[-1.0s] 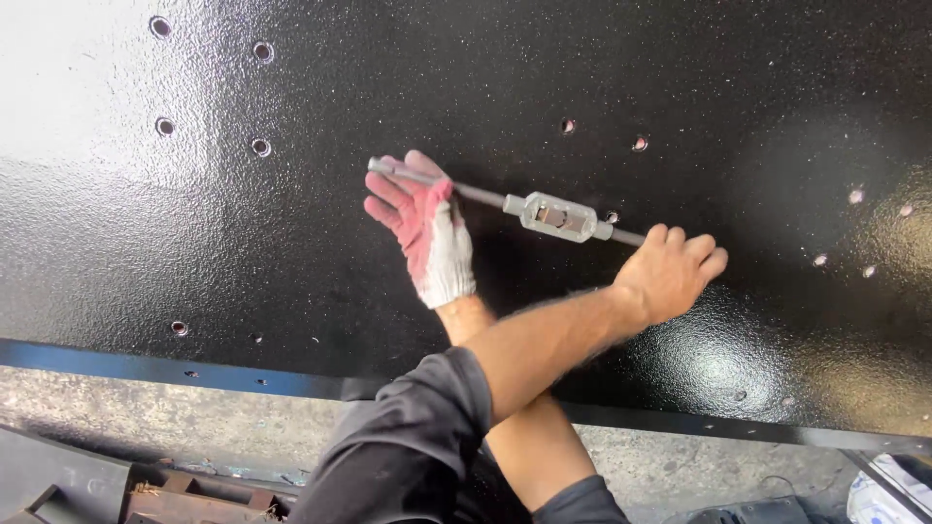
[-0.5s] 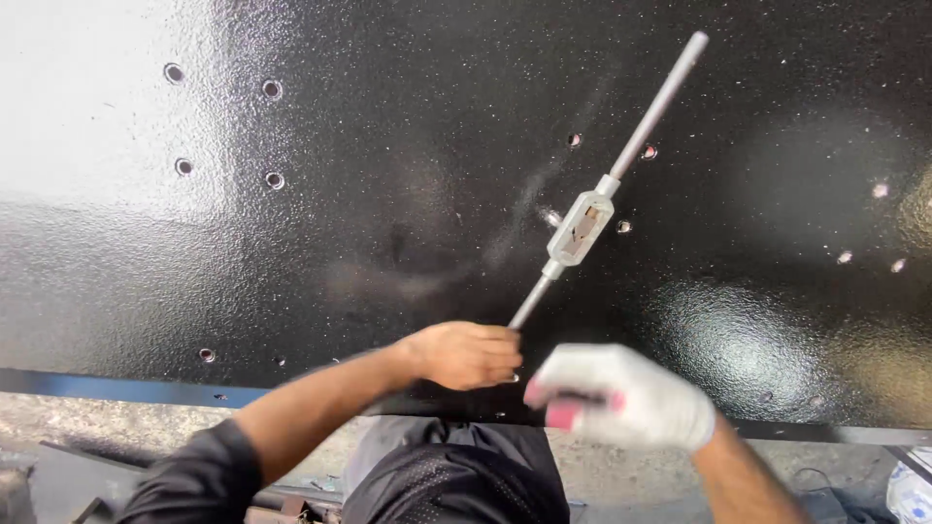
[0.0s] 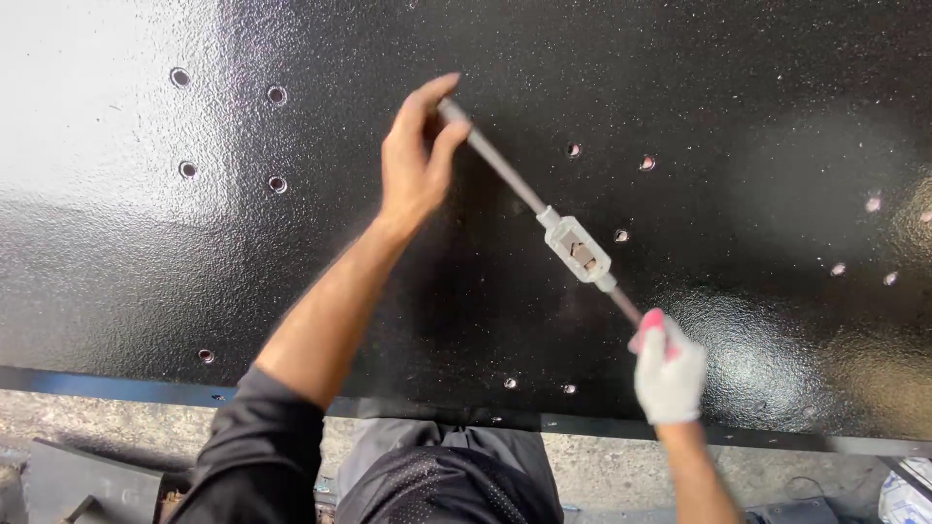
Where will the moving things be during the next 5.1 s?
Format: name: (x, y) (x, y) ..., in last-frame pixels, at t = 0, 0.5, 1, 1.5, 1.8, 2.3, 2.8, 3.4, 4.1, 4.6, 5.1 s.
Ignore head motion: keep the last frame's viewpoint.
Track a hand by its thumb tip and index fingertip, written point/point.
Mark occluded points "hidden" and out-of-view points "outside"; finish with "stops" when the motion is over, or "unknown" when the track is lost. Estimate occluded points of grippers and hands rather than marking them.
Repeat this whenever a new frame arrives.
silver tap wrench with tap: (577, 249) (546, 221) (541, 224) (534, 272) (532, 253) (558, 280) (546, 269) (525, 320) (554, 321) (540, 348) (496, 420)
left hand: (474, 121)/(462, 84) (663, 345)/(662, 327) (387, 310)/(412, 310) (651, 109)/(649, 129) (604, 382)/(595, 371) (621, 384)/(624, 377) (446, 383)/(429, 374) (512, 144)/(509, 83) (560, 391)/(568, 367) (451, 127)/(472, 116) (721, 391)/(732, 400)

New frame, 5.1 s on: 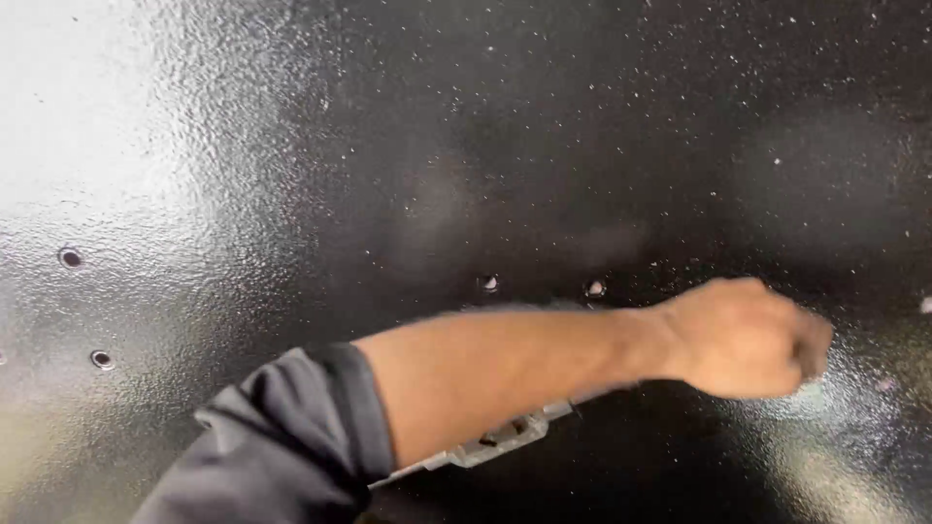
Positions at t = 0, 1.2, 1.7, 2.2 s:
silver tap wrench with tap: (498, 438) (491, 409) (452, 393) (435, 386)
left hand: (771, 372)/(788, 380) (182, 125)/(231, 108) (769, 487)/(765, 486) (681, 301)/(713, 287)

